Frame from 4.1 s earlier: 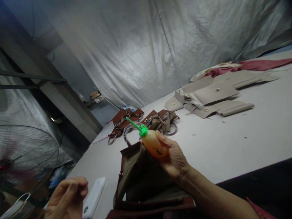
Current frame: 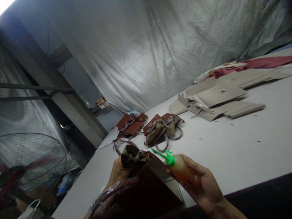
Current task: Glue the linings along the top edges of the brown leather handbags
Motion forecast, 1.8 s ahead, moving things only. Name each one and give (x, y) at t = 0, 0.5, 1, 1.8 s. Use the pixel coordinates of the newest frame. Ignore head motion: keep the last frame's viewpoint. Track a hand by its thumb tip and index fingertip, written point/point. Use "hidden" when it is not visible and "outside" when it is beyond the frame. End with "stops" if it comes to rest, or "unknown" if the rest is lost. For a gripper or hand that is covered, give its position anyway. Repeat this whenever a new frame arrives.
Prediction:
glue bottle with green nozzle: (183, 172) (232, 174) (282, 186) (225, 158)
right hand: (183, 158)/(177, 157) (228, 162)/(220, 159) (280, 175)/(262, 169) (221, 161)/(217, 155)

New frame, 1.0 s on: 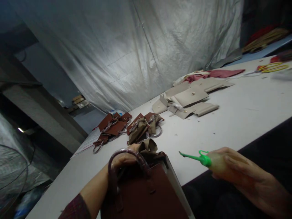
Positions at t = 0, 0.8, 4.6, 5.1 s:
glue bottle with green nozzle: (224, 167) (191, 150) (203, 171) (202, 171)
brown leather handbag with olive lining: hidden (148, 186) (145, 173) (151, 190)
right hand: (223, 159)/(214, 156) (188, 153)/(186, 148) (205, 176)/(201, 173) (202, 175)/(198, 169)

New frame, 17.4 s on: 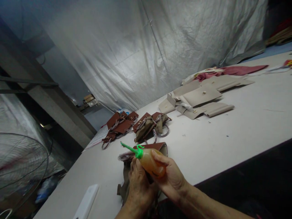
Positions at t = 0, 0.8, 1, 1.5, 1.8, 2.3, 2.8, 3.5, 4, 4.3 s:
glue bottle with green nozzle: (152, 163) (182, 167) (205, 170) (221, 166) (182, 153) (198, 157) (249, 162) (242, 160) (224, 151) (224, 151)
brown leather handbag with olive lining: (141, 170) (125, 157) (135, 156) (156, 154) (154, 155) (148, 149) (162, 177) (176, 189) stops
left hand: (156, 176)/(147, 157) (112, 153)/(119, 146) (120, 141)/(126, 137) (154, 149)/(152, 134) (162, 161)/(158, 140) (139, 138)/(146, 135) (158, 138)/(160, 142) (176, 156)/(177, 157) stops
right hand: (152, 152)/(147, 151) (181, 155)/(173, 153) (202, 157)/(191, 153) (217, 153)/(205, 149) (181, 142)/(174, 140) (197, 141)/(186, 142) (244, 151)/(232, 146) (233, 158)/(234, 153) (217, 152)/(216, 148) (219, 152)/(219, 149)

